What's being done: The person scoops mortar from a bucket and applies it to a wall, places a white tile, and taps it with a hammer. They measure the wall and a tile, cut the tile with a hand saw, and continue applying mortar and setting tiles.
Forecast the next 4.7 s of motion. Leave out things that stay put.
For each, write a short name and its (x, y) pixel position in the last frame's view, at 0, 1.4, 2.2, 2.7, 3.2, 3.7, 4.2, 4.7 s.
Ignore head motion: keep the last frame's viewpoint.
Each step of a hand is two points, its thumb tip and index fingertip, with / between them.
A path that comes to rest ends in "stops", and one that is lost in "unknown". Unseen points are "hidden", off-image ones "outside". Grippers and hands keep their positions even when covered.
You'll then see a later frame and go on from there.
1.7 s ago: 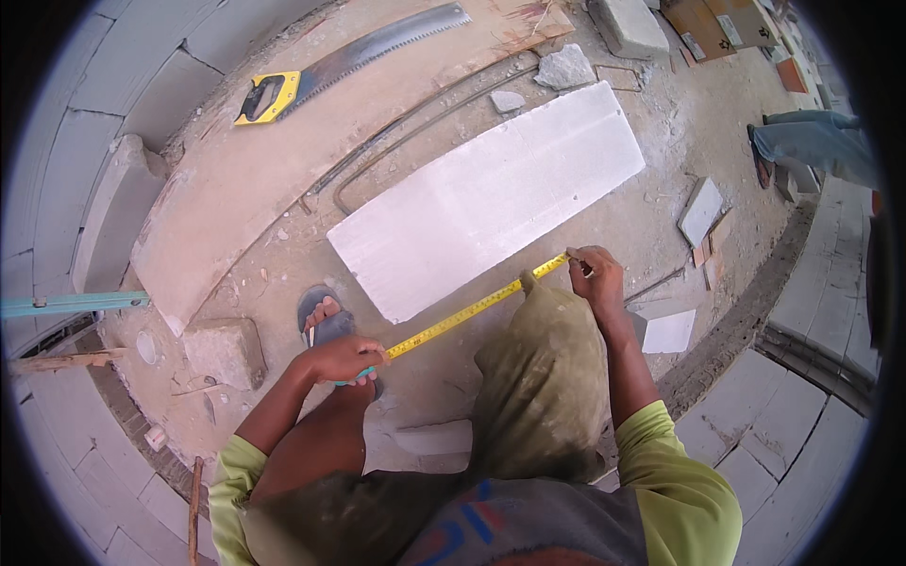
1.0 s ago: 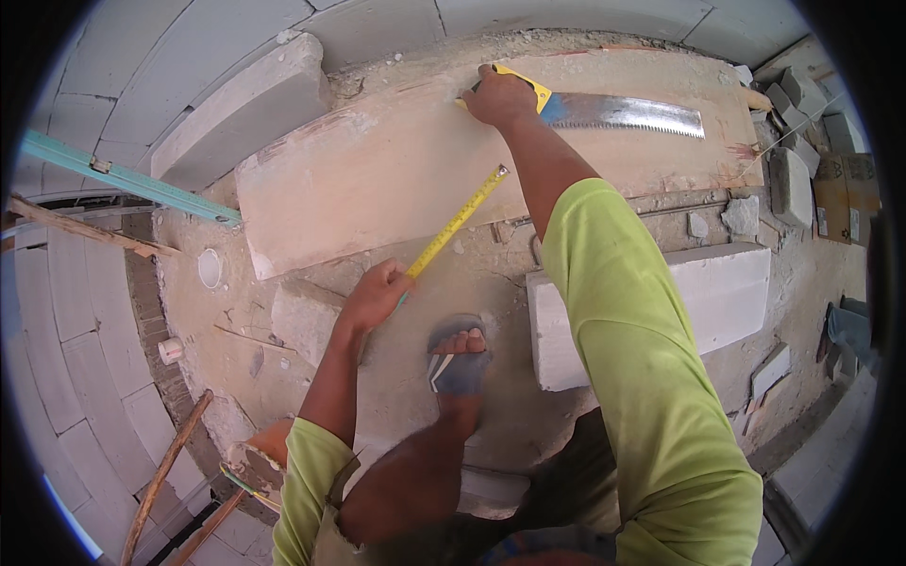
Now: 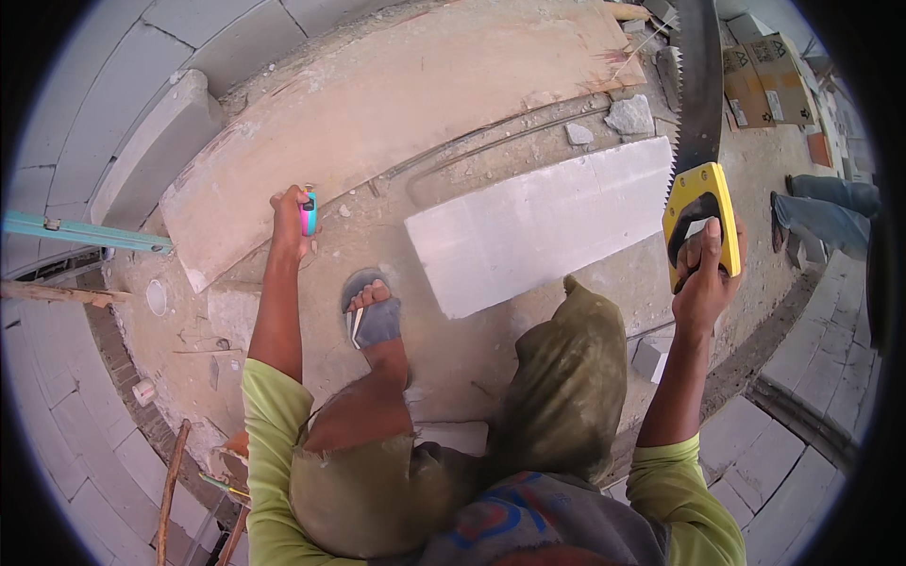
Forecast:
pink and teal tape measure: (309, 212) (298, 156) stops
yellow-handled hand saw: (698, 149) (604, 239) (605, 282) (613, 302) (598, 252) (615, 302) (612, 290) (598, 247)
left hand: (307, 188)/(301, 191) (557, 154)/(544, 154) (554, 150)/(541, 151) (554, 152)/(544, 156) (550, 151)/(539, 154) (538, 153)/(529, 151) (540, 152)/(530, 150) (548, 148)/(539, 150)
right hand: (700, 235)/(710, 214) (634, 312)/(639, 297) (631, 354)/(639, 338) (627, 355)/(639, 335) (621, 329)/(628, 305) (628, 359)/(634, 335) (628, 339)/(635, 314) (626, 327)/(631, 305)

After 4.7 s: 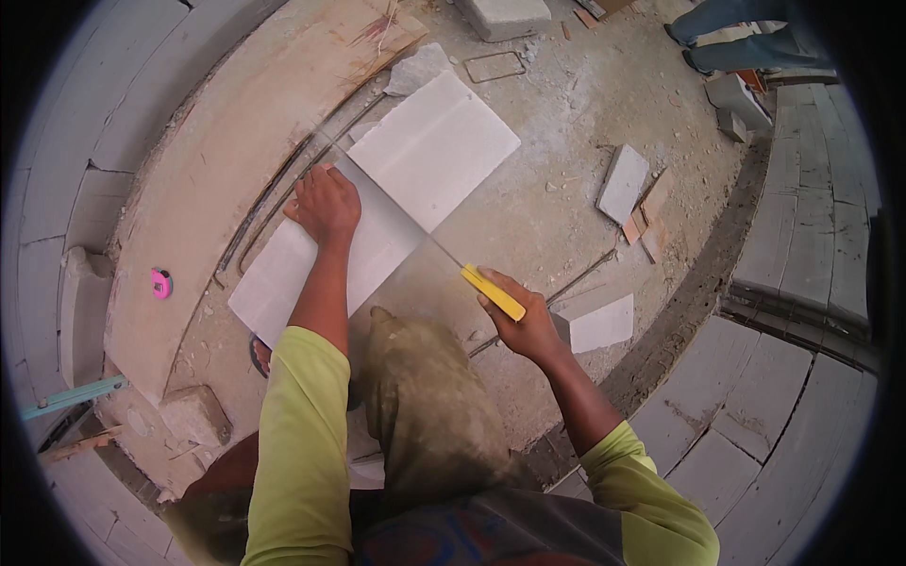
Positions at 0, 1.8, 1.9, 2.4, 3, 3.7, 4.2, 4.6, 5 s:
yellow-handled hand saw: (435, 241) (462, 265) (455, 261) (452, 269) (432, 247) (495, 329) (506, 352) (534, 400) (552, 341)
long white concrete block: (377, 205) (377, 205) (377, 205) (377, 205) (377, 205) (377, 205) (382, 219) (397, 214) (402, 225)
left hand: (334, 171)/(333, 175) (335, 169)/(334, 175) (333, 169)/(331, 174) (344, 172)/(342, 179) (332, 168)/(323, 169) (343, 169)/(339, 174) (369, 193)/(356, 198) (369, 204)/(361, 204) (366, 228)/(361, 202)
right hand: (492, 317)/(492, 290) (512, 333)/(514, 307) (503, 324)/(504, 297) (499, 341)/(500, 314) (471, 319)/(470, 289) (538, 407)/(544, 383) (537, 448)/(548, 425) (561, 477)/(571, 457) (547, 443)/(562, 421)

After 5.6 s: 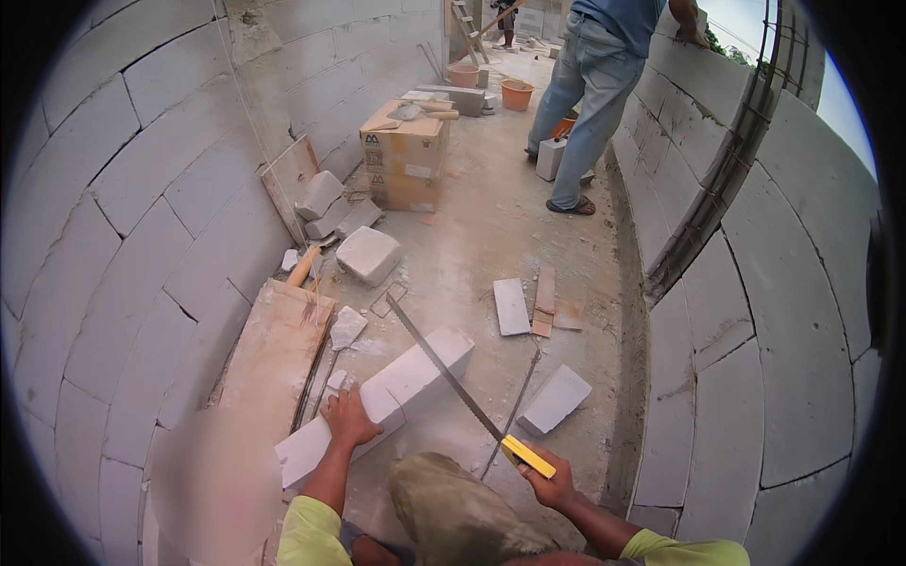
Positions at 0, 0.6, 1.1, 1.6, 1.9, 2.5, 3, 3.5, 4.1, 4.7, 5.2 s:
yellow-handled hand saw: (467, 399) (424, 394) (420, 395) (425, 414) (416, 414) (442, 445) (440, 429) (407, 386) (439, 438) (425, 410) (443, 445)
long white concrete block: (379, 403) (386, 397) (384, 402) (376, 405) (373, 405) (371, 402) (374, 402) (375, 399) (363, 397) stops
left hand: (380, 432)/(354, 388) (371, 429)/(346, 383) (384, 426)/(357, 382) (390, 416)/(361, 375) (390, 414)/(362, 375) (389, 416)/(361, 378) (393, 415)/(367, 378) (397, 413)/(372, 381) (385, 407)/(359, 372) (378, 393)/(353, 361) (373, 397)/(351, 366)
right hand: (520, 469)/(523, 446) (460, 450)/(466, 426) (467, 450)/(473, 434) (455, 469)/(463, 454) (446, 473)/(455, 458) (466, 500)/(477, 482) (457, 482)/(469, 467) (428, 445)/(442, 433) (456, 485)/(469, 471) (441, 451)/(452, 436) (441, 475)/(450, 462)

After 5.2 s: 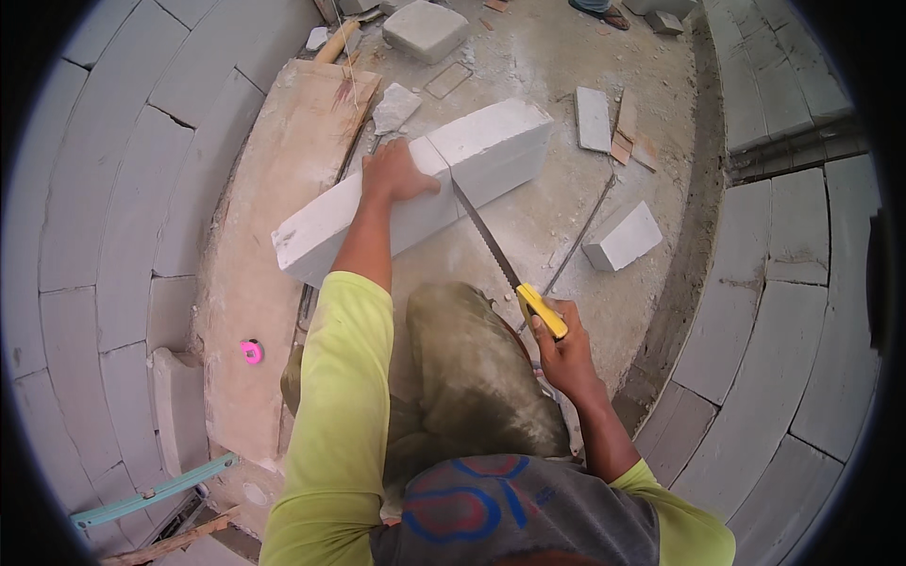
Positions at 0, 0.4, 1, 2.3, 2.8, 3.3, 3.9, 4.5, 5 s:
yellow-handled hand saw: (501, 258) (503, 258) (497, 256) (514, 170) (540, 197) stops
long white concrete block: (418, 187) (419, 182) (423, 179) (370, 232) (282, 416) outside outside outside outside
left hand: (435, 189)/(406, 149) (431, 179)/(402, 138) (434, 182)/(404, 144) (351, 286)/(316, 222) (315, 485)/(233, 446) outside outside outside outside
right hand: (528, 303)/(537, 286) (536, 318)/(544, 301) (521, 297)/(529, 285) (529, 283)/(529, 240) (587, 369)/(586, 320) (651, 363)/(630, 338) (101, 252)/(112, 236) (179, 552)/(181, 543) outside/(253, 555)

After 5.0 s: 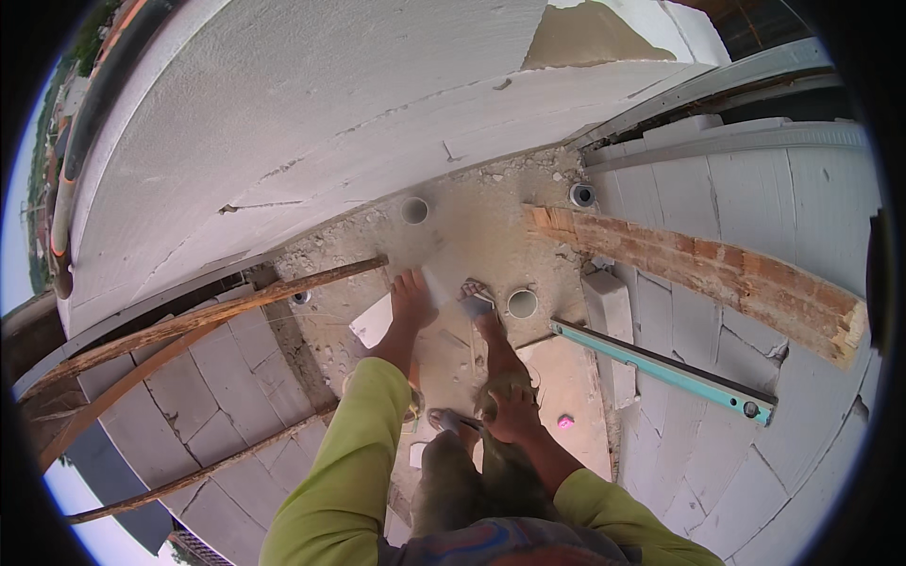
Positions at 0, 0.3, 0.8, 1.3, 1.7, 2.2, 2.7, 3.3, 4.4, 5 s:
long white concrete block: (396, 307) (417, 284) stops
wooden-handled trowel: (389, 388) (389, 388) (389, 388) (389, 388) (390, 377) (381, 394) (392, 382) (411, 382) (416, 424) (673, 123)
left hand: (432, 309)/(416, 266) (447, 280)/(436, 240) (485, 363)/(471, 347) (351, 416)/(336, 416) (467, 482)/(464, 477) (511, 495)/(514, 489) (508, 493)/(512, 486) (508, 498)/(516, 490) (433, 494)/(437, 490) (391, 438)/(389, 429)
right hand: (484, 418)/(495, 389) (489, 418)/(500, 391) (443, 361)/(444, 350) (402, 390)/(407, 379) (403, 376)/(411, 373) (392, 397)/(394, 389) (400, 370)/(395, 362) (423, 381)/(425, 367) (447, 426)/(437, 420) (634, 199)/(650, 170)

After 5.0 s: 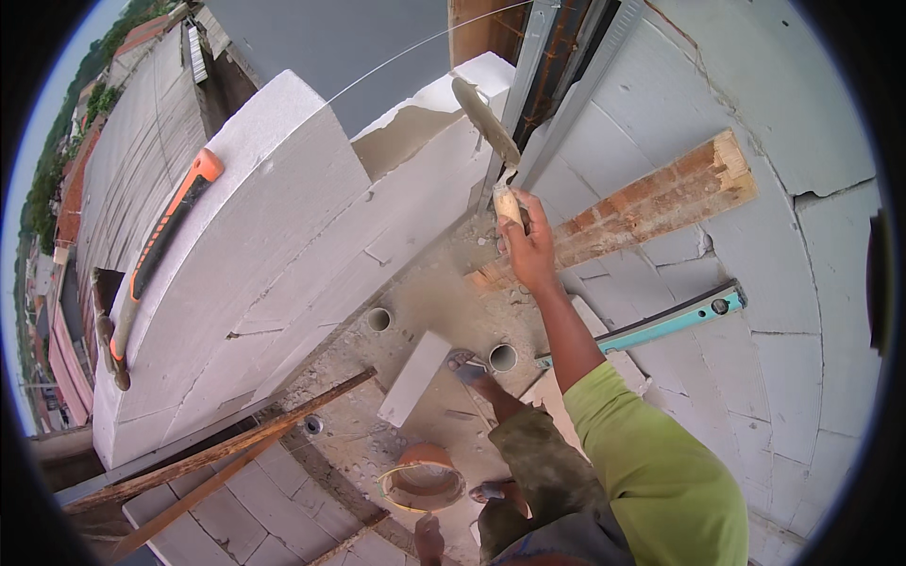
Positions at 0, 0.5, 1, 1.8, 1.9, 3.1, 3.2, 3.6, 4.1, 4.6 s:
wooden-handled trowel: (498, 153) (511, 183) (497, 110) (464, 192) (461, 193) (443, 265) (453, 297) (461, 454) (457, 458) (456, 482)
left hand: (440, 516)/(436, 511) (428, 503)/(427, 502) (410, 479)/(410, 476) (415, 495)/(416, 495) (416, 495)/(417, 496) (419, 501)/(417, 500) (428, 507)/(426, 504) (506, 556)/(503, 553) outside outside/(608, 559)
right hand: (505, 222)/(508, 194) (525, 232)/(533, 198) (520, 135)/(509, 145) (502, 202)/(488, 210) (500, 211)/(490, 219) (473, 292)/(459, 298) (487, 328)/(474, 329) (469, 458)/(457, 446) (475, 466)/(474, 456) (467, 482)/(471, 478)

